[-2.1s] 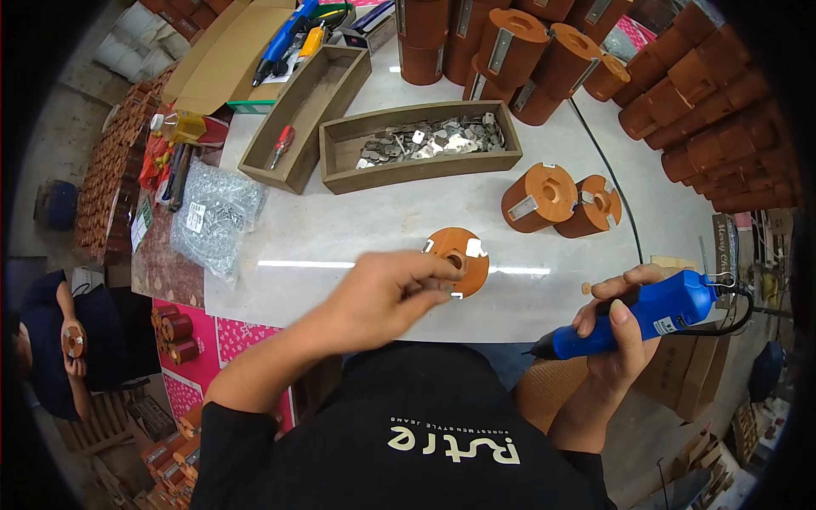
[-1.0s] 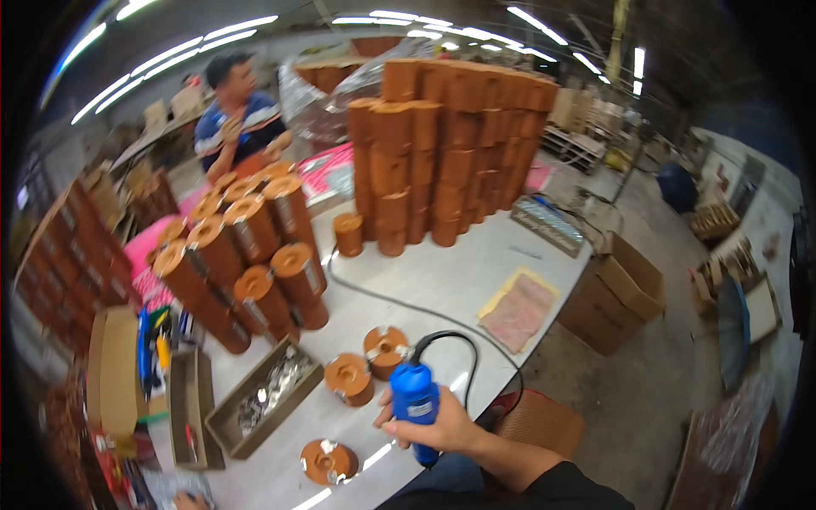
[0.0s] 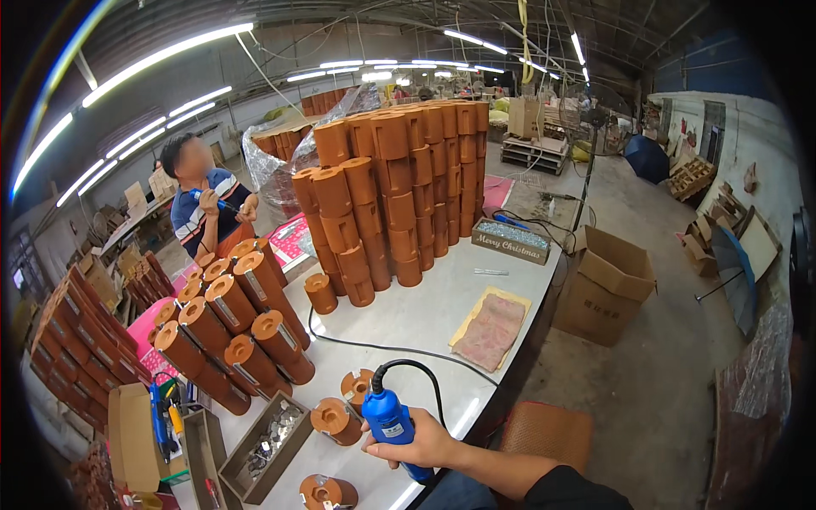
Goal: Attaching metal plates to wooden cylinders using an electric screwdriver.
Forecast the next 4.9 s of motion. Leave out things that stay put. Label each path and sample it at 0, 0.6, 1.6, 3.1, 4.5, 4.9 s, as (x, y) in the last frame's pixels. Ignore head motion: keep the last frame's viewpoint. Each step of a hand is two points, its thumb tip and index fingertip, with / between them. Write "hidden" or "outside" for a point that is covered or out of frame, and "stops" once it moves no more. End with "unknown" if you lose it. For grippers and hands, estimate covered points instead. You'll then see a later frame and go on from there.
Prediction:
blue electric screwdriver: (393, 431) (391, 433) (354, 450) (378, 441) (293, 466) (266, 477)
left hand: outside outside outside outside/(338, 507) (348, 509)/(333, 502) (349, 508)/(334, 502)
right hand: (371, 451)/(366, 430) (377, 441)/(368, 413) (356, 408)/(332, 389) (377, 388)/(360, 384) (288, 456)/(269, 426) (258, 477)/(247, 444)

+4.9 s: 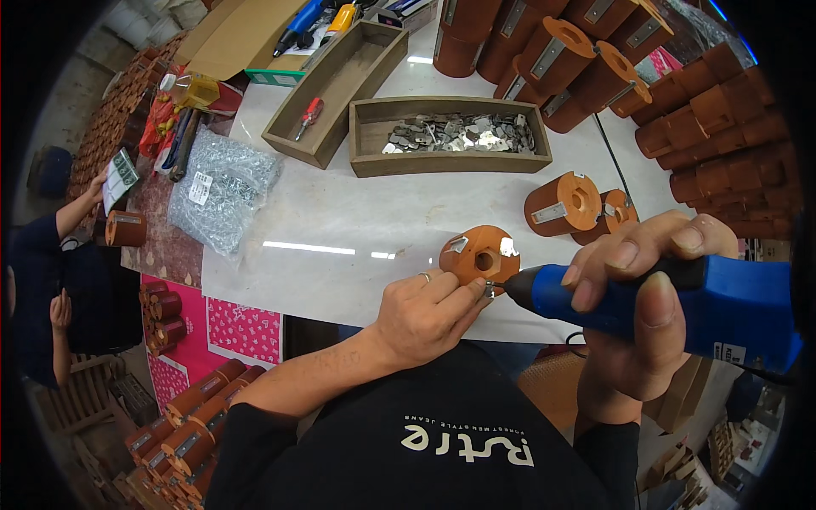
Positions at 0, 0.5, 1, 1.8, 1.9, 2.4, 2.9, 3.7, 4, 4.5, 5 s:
blue electric screwdriver: (663, 306) (651, 318) (628, 303) (619, 306) (623, 330) (643, 297) (602, 328) (625, 295) (543, 307) (513, 335) (544, 321)
brown wooden cylinder: (481, 259) (477, 259) (482, 259) (499, 275) (499, 284) (478, 272) (478, 273) (461, 286) (487, 299) (484, 301) (518, 287)
long wooden tray with red screwdriver: (335, 92) (335, 92) (335, 92) (335, 92) (335, 92) (335, 92) (335, 92) (335, 92) (335, 92) (315, 94) (344, 269)
small red screwdriver: (309, 116) (309, 116) (309, 116) (309, 116) (309, 116) (309, 116) (309, 116) (309, 116) (309, 116) (276, 107) (289, 272)
small metal plate: (491, 289) (488, 290) (488, 287) (492, 276) (498, 268) (494, 294) (493, 300) (490, 275) (474, 314) (467, 311) (512, 285)
left hand: (480, 302)/(482, 284) (483, 302)/(477, 292) (475, 302)/(487, 279) (470, 288)/(485, 278) (450, 292)/(464, 284) (487, 321)/(482, 220) (487, 318)/(485, 232) (452, 326)/(432, 272) (472, 334)/(454, 292) (277, 146)/(260, 145) (242, 329)/(233, 317)
right hand: (656, 291)/(683, 215) (546, 314)/(617, 221) (564, 304)/(615, 219) (519, 319)/(583, 220) (505, 325)/(574, 227) (591, 277)/(633, 212) (568, 347)/(618, 256) (592, 291)/(613, 254) (506, 323)/(524, 285) (492, 343)/(502, 310) (524, 329)/(538, 299)

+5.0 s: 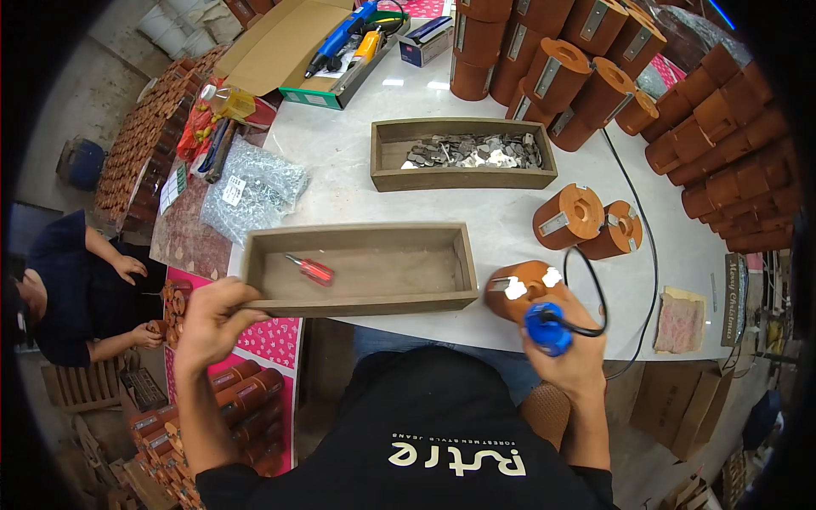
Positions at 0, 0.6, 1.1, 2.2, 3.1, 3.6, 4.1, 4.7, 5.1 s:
blue electric screwdriver: (548, 328) (556, 298) (535, 300) (572, 315) (558, 307) (548, 324) (552, 324) (569, 318) (646, 339)
brown wooden cylinder: (520, 291) (509, 269) (490, 283) (482, 259) stops
long wooden tray with red screwdriver: (360, 269) (440, 264) (429, 265) (452, 262) (443, 256) (439, 251) stops
small red screwdriver: (310, 268) (368, 247) (413, 233) stops
small metal plate: (514, 288) (494, 271) (470, 294) (461, 264) stops
left hand: (261, 316)/(254, 304) (429, 278)/(434, 259) (471, 323)/(490, 240) (481, 163)/(466, 146) (476, 290)/(484, 278) (478, 303)/(489, 289) (496, 307)/(494, 296) (498, 294)/(495, 273) (464, 339)/(480, 335)
right hand: (529, 336)/(542, 305) (533, 322)/(543, 278) (524, 328)/(523, 290) (545, 307)/(562, 293) (524, 323)/(531, 277) (513, 345)/(519, 300) (517, 344)/(523, 282) (534, 332)/(548, 273) (691, 330)/(689, 277)

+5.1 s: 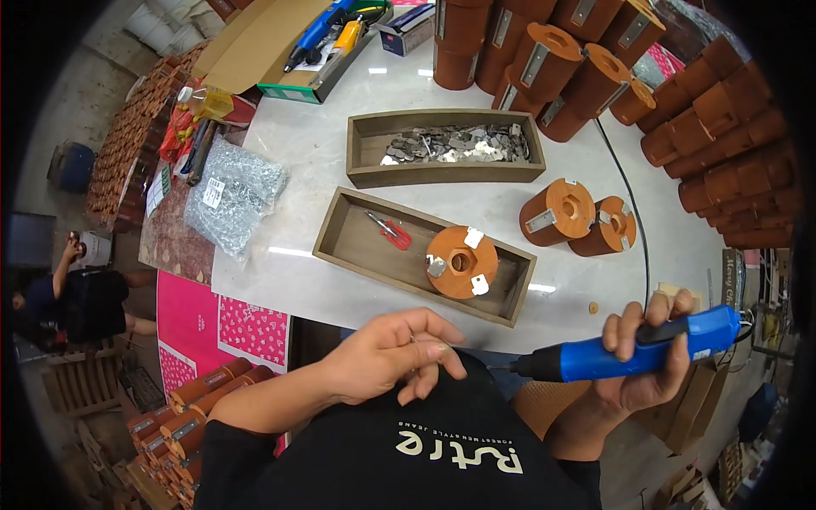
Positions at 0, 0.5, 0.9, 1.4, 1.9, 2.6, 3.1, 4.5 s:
blue electric screwdriver: (631, 352) (627, 338) (599, 332) (593, 330) (599, 331) (640, 353) (646, 358) (637, 339)
small metal plate: (436, 266) (436, 266) (436, 266) (436, 266) (436, 266) (436, 266) (436, 266) (455, 247)
small metal plate: (479, 284) (479, 284) (479, 284) (479, 284) (479, 284) (479, 284) (479, 284) (460, 293)
left hand: (439, 346)/(457, 341) (471, 333)/(476, 338) (479, 315)/(487, 312) (471, 305)/(483, 303) (477, 302)/(489, 303) (489, 311)/(491, 324) (473, 344)/(471, 303) (448, 307)/(473, 272)
right hand: (680, 345)/(682, 288) (721, 332)/(716, 298) (747, 345)/(747, 305) (757, 360)/(757, 318) (750, 357)/(750, 318) (751, 380)/(757, 317) (741, 383)/(744, 327) (706, 386)/(729, 306)

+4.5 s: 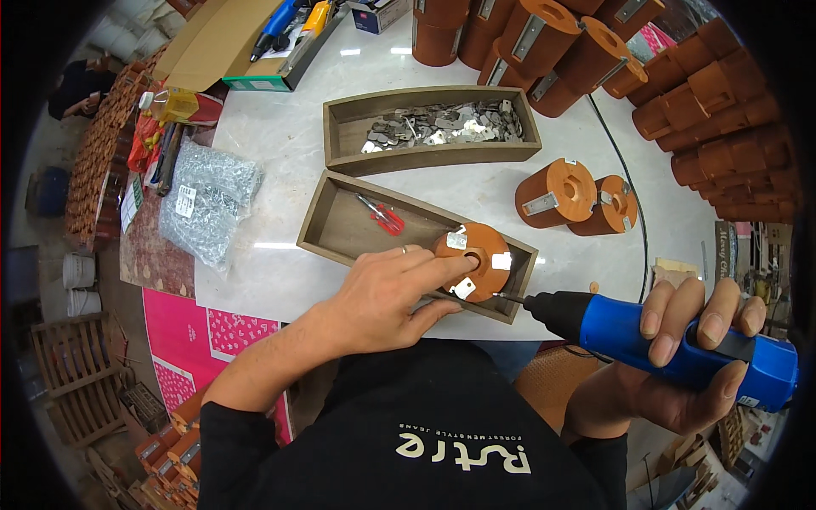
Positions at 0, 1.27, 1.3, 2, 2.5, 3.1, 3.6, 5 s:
blue electric screwdriver: (663, 340) (641, 330) (640, 330) (639, 345) (694, 352) (624, 304) (560, 218) (675, 354)
brown wooden cylinder: (473, 261) (468, 260) (467, 260) (467, 258) (472, 256) (449, 253) hidden (466, 258)
left hand: (451, 303)/(477, 264) (442, 307)/(468, 289) (443, 307)/(468, 289) (461, 309)/(465, 288) (469, 291)/(472, 276) (461, 291)/(457, 280) (440, 276)/(444, 260) (458, 300)/(461, 274)
right hand: (728, 389)/(751, 309) (706, 387)/(733, 283) (704, 388)/(731, 283) (668, 422)/(718, 309) (605, 389)/(673, 267) (470, 315)/(536, 247) (451, 292)/(510, 155) (556, 371)/(629, 229)

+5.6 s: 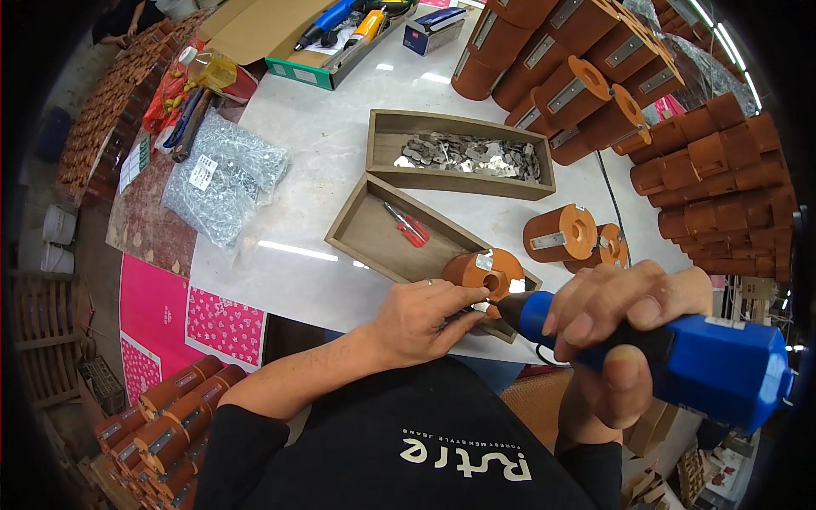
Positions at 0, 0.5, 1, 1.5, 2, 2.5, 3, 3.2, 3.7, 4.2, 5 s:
blue electric screwdriver: (657, 347) (639, 342) (637, 350) (645, 347) (667, 342) (668, 367) (674, 423) (658, 409) (591, 323) (599, 317) (584, 342)
brown wooden cylinder: (485, 279) (476, 277) (471, 283) (475, 294) (503, 311) (556, 314) (759, 304) (756, 283) (672, 248) (674, 258) (674, 258)
left hand: (478, 320)/(489, 289) (476, 320)/(490, 290) (479, 319)/(481, 296) (483, 323)/(484, 274) (492, 347)/(490, 257) (497, 336)/(500, 261) (649, 269)/(643, 192) (666, 250)/(654, 183) (626, 212)/(611, 190) (609, 201)/(599, 210) (564, 270)/(574, 196)
right hand: (626, 367)/(652, 292) (569, 387)/(621, 301) (542, 385)/(595, 288) (552, 391)/(606, 263) (542, 381)/(591, 282) (661, 356)/(676, 334) (698, 412)/(705, 413) (671, 392)/(681, 384) (595, 306)/(595, 285) (604, 298)/(600, 291) (573, 331)/(578, 306)

